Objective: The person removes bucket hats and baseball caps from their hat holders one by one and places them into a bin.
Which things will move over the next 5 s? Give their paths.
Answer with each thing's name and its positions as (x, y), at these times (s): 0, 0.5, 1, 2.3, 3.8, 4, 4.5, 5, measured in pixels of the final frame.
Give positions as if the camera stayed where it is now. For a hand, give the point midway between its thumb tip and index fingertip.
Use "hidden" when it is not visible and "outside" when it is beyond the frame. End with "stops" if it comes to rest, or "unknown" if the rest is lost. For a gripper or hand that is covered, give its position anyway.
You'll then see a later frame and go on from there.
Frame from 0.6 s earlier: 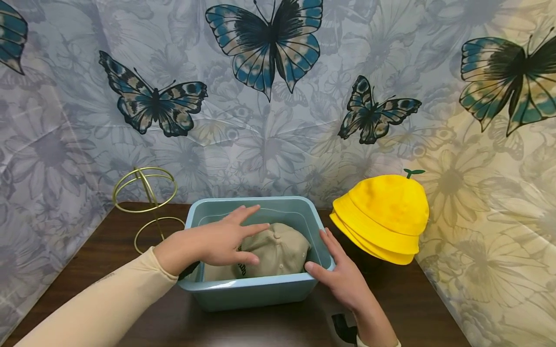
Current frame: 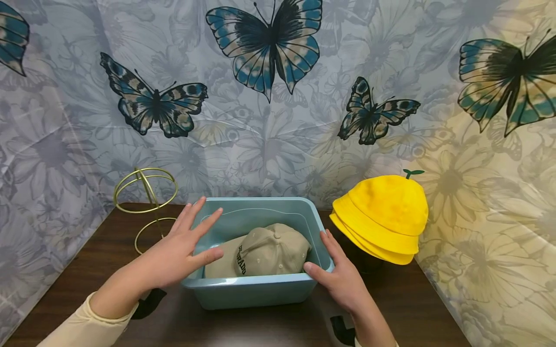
left hand: (229, 230) (214, 234) (213, 240) (209, 243) (205, 248) stops

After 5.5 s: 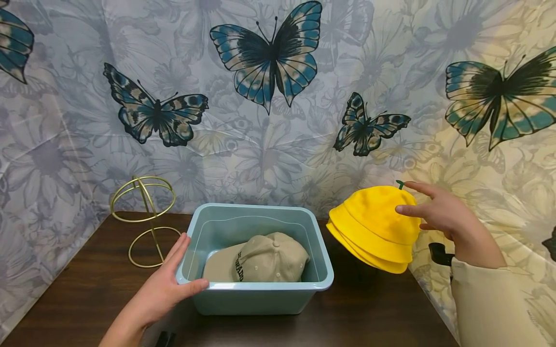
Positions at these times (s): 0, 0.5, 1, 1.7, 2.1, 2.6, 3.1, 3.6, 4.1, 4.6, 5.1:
yellow bucket hat with sprout: (380, 222) (380, 222) (380, 222) (380, 222) (380, 221) (382, 220) (388, 212) (389, 198) (378, 184) (341, 180) (294, 192)
right hand: (410, 195) (406, 198) (401, 202) (410, 207) (413, 204) (419, 199) (427, 189) (434, 172) (427, 154) (392, 146) (344, 156)

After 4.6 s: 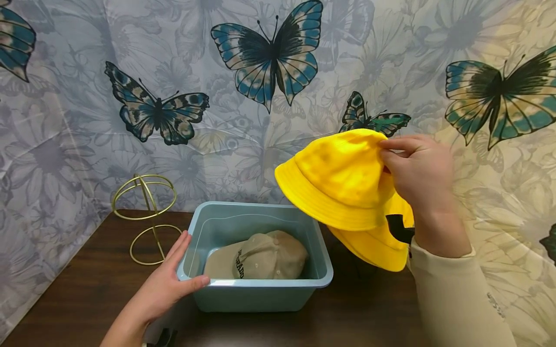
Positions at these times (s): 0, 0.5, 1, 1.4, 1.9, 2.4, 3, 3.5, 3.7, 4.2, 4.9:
yellow bucket hat with sprout: (341, 178) (295, 191) (270, 200) (254, 217) (258, 233) (261, 233) (256, 236) (256, 239) (253, 244) (251, 252) (253, 253)
right hand: (391, 145) (344, 155) (320, 164) (301, 181) (297, 201) (299, 204) (296, 211) (297, 221) (292, 230) (275, 248) (270, 253)

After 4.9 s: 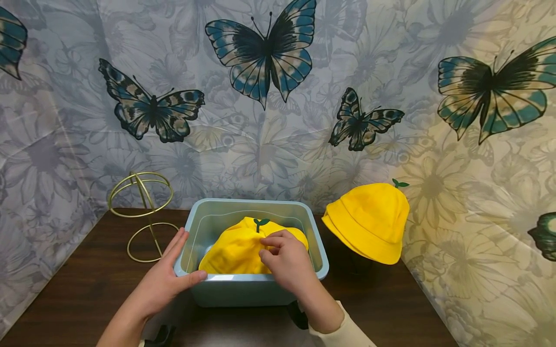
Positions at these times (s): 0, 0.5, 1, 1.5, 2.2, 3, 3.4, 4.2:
right hand: (267, 248) (286, 235) (319, 227) (363, 224) (417, 213) (415, 206) (410, 207) (400, 211)

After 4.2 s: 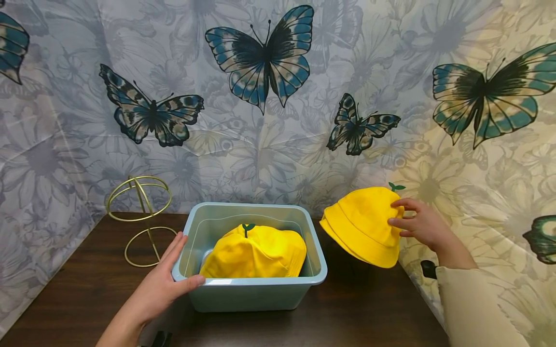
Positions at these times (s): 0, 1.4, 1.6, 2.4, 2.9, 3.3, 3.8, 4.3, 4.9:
yellow bucket hat with sprout: (367, 225) (380, 218) (382, 217) (392, 193) (374, 178) (348, 175) (314, 179) (277, 197) (249, 218)
right hand: (397, 214) (419, 200) (423, 200) (437, 175) (423, 156) (395, 150) (360, 150) (322, 166) (288, 190)

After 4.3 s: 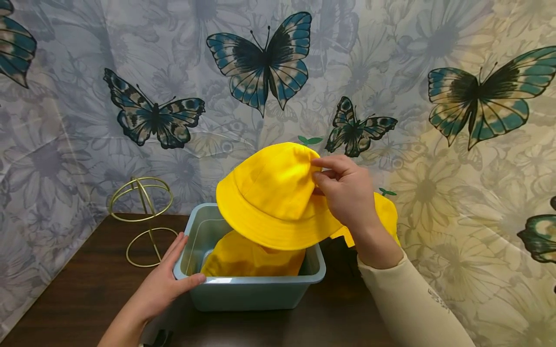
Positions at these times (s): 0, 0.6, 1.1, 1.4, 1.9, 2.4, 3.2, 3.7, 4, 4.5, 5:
yellow bucket hat with sprout: (276, 196) (249, 217) (242, 229) (244, 229) (248, 232) (250, 236) stops
right hand: (320, 167) (287, 189) (277, 204) (279, 205) (278, 207) (286, 209) (301, 225) (291, 242) (291, 242) (340, 216) (391, 214)

